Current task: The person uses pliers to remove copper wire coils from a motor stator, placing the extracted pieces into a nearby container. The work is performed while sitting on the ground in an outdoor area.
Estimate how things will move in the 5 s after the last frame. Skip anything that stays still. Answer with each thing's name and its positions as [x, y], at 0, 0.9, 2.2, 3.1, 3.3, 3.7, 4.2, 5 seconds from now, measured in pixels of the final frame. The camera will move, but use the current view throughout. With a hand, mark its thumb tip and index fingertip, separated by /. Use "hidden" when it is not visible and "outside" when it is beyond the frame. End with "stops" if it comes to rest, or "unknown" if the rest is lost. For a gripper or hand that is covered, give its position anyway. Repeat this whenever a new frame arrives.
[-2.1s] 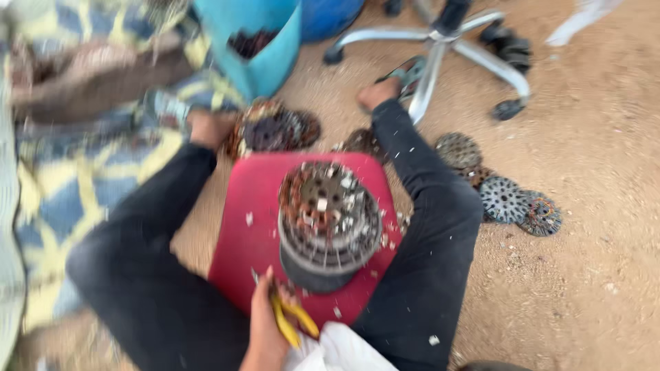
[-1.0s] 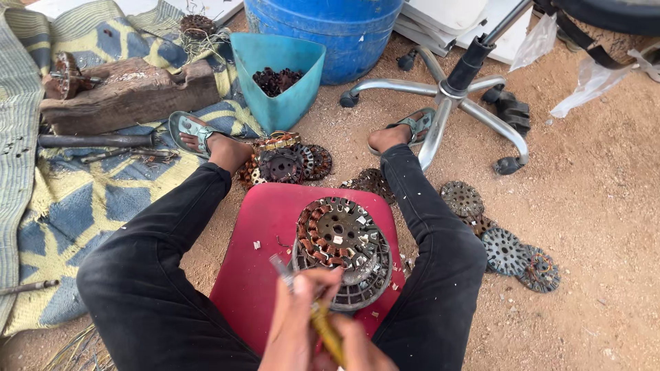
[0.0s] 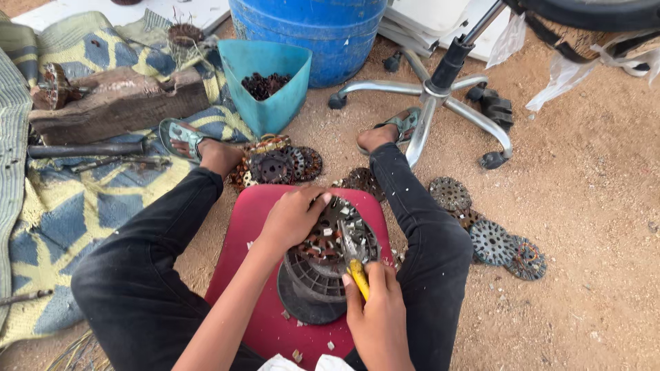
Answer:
yellow-handled pliers: [355, 266] [356, 292] [387, 281] [375, 273] [375, 271] [348, 288] [354, 283] [337, 269]
motor stator with copper coils: [328, 229] [325, 225] [312, 226] [312, 226] [312, 226] [312, 226] [312, 226] [320, 227]
bunch of copper wire coil pieces: hidden hidden [391, 236] [369, 222] [376, 222] [322, 243] [305, 219] hidden
left hand: [327, 197]/[328, 190] [332, 196]/[310, 191] [299, 246]/[313, 252] [309, 273]/[320, 276] [304, 270]/[312, 272] [285, 254]/[305, 241] [324, 207]/[317, 221] [329, 193]/[316, 196]
right hand: [347, 279]/[364, 272] [359, 311]/[361, 285] [351, 299]/[364, 280] [332, 297]/[357, 269] [333, 290]/[354, 267] [319, 323]/[331, 299] [354, 305]/[352, 287] [331, 286]/[345, 270]

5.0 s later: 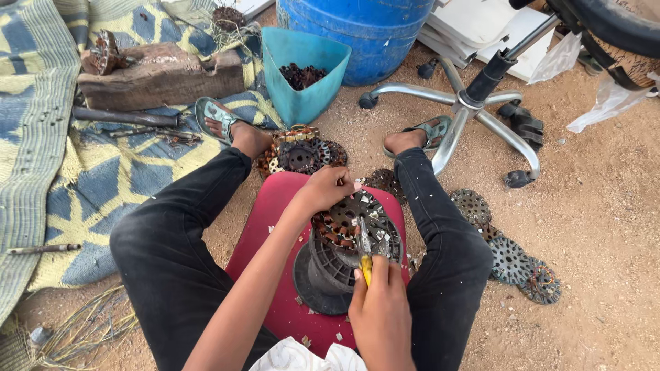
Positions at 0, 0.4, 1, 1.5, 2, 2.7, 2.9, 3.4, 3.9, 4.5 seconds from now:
yellow-handled pliers: [366, 260] [372, 275] [378, 285] [387, 285] [395, 278] [400, 277] [407, 268] [404, 267] [427, 277] [415, 287]
motor stator with copper coils: [348, 220] [350, 217] [369, 237] [373, 236] [374, 235] [371, 235] [379, 231] [364, 232] [377, 240] [357, 219]
dark gray plastic spool: [335, 268] [335, 268] [343, 291] [344, 288] [346, 283] [345, 284] [345, 282] [336, 284] [339, 280] [346, 268]
left hand: [360, 188]/[346, 189] [353, 173]/[340, 169] [379, 227]/[375, 220] [374, 228]/[373, 224] [374, 229]/[376, 222] [373, 226]/[373, 219] [379, 224]/[379, 219] [390, 235]/[374, 227] [394, 223]/[382, 224] [419, 256]/[409, 244]
right hand: [358, 275]/[373, 262] [365, 287]/[379, 272] [371, 292]/[382, 281] [384, 293]/[394, 277] [391, 289]/[400, 276] [399, 285]/[398, 272] [401, 283]/[413, 267] [435, 288]/[400, 265] [424, 297]/[442, 277] [403, 309]/[403, 294]

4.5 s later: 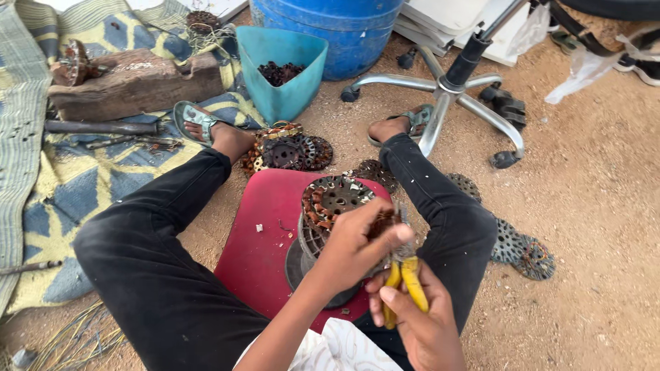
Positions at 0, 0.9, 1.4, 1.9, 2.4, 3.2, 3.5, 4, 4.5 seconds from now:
yellow-handled pliers: [403, 266] [342, 317] hidden hidden hidden hidden hidden [366, 270] [370, 283]
bunch of copper wire coil pieces: [383, 222] [286, 199] [297, 196] [285, 184] [284, 185] [285, 186] [280, 186] hidden hidden
left hand: [401, 229]/[392, 220] [284, 177]/[289, 176] [299, 181]/[301, 180] [298, 181]/[296, 174] [298, 181]/[296, 176] [299, 183]/[295, 177] [299, 184]/[293, 178] [303, 167]/[306, 183] [317, 176]/[312, 184]
right hand: [392, 289]/[392, 274] [352, 335]/[374, 327] [359, 136]/[371, 130] [364, 136]/[375, 129] [366, 135]/[376, 129] [370, 137]/[378, 132] [361, 131]/[372, 125] [367, 287]/[375, 277] [374, 299]/[377, 262]

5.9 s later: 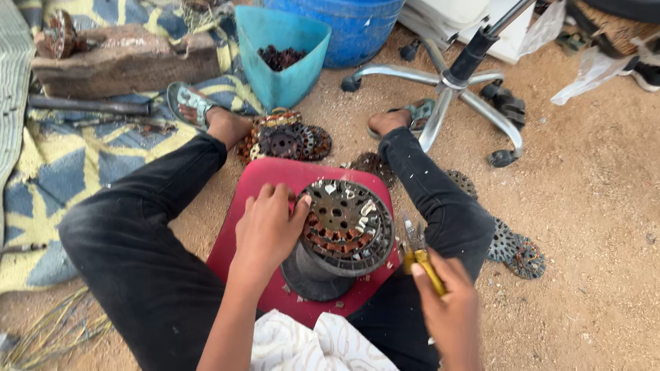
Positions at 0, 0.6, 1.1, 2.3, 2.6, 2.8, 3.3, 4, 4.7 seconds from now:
yellow-handled pliers: [419, 256] [380, 263] [373, 269] [376, 279] [381, 264] [374, 265] [374, 266] [407, 261] [397, 284]
left hand: [307, 199]/[290, 199] [334, 192]/[336, 183] [331, 191]/[333, 184] [330, 190]/[332, 181] [334, 189]/[335, 181] [332, 190]/[335, 183] [329, 190]/[330, 181] [333, 184]/[332, 177] [321, 172]/[303, 191]
right hand: [416, 266]/[422, 246] [381, 277]/[390, 256] [362, 285]/[374, 271] [389, 297]/[371, 295] [380, 283]/[401, 297] [366, 279]/[396, 276] [362, 280]/[384, 270] [410, 276]/[394, 265] [394, 301]/[403, 277]

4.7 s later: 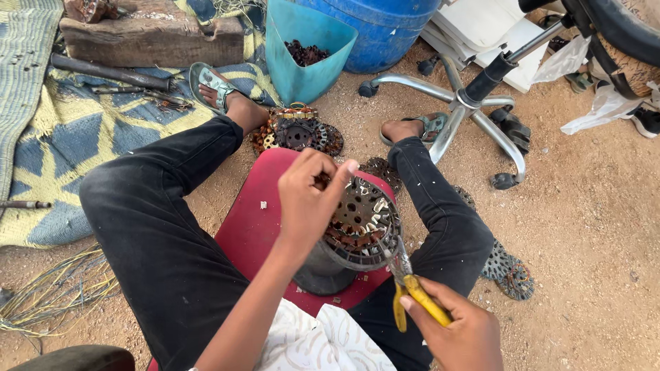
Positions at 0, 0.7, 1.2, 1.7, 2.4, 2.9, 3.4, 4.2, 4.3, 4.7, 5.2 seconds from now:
yellow-handled pliers: [406, 282] [403, 257] [390, 261] [383, 271] [388, 287] [382, 277] [370, 274] [367, 275] [367, 276] [369, 276] [412, 286]
motor stator with copper coils: [356, 214] [354, 212] [350, 212] [344, 197] [351, 212] stops
bunch of copper wire coil pieces: [323, 180] [320, 177] [317, 175] [370, 227] [314, 176] stops
left hand: [354, 165]/[334, 180] [341, 178]/[335, 174] [337, 171]/[330, 168] [400, 240]/[393, 220] [336, 171]/[329, 169] [336, 176]/[331, 172] [334, 175]/[327, 172] [335, 176]/[328, 174] [335, 177]/[329, 174] [335, 176]/[328, 174] [333, 171]/[323, 170]
right hand: [402, 297]/[412, 276] [394, 264]/[408, 257] [379, 266]/[390, 269] [372, 281]/[385, 275] [389, 304]/[398, 277] [375, 285]/[391, 272] [363, 289]/[380, 266] [358, 288]/[373, 280] [360, 286]/[383, 273] [354, 274]/[378, 266] [397, 281]/[417, 279]

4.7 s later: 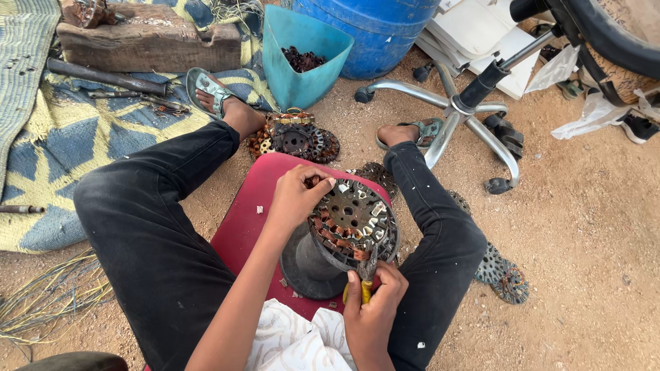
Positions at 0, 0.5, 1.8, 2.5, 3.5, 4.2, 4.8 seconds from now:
yellow-handled pliers: [365, 280] [408, 290] [384, 278] [352, 274] [375, 280] [363, 267] [361, 269]
bunch of copper wire coil pieces: [311, 181] [309, 179] [281, 166] hidden [302, 181] [307, 180] [308, 181]
left hand: [332, 181]/[324, 178] [329, 175]/[320, 174] [305, 153]/[304, 155] [330, 178]/[333, 198] [325, 173]/[320, 177] [328, 178]/[325, 180] [329, 180]/[325, 183]
right hand: [350, 278]/[374, 270] [393, 285]/[413, 283] [376, 276]/[391, 270] [343, 280]/[355, 258] [386, 298]/[384, 275] [363, 282]/[377, 269] [365, 302]/[364, 294]

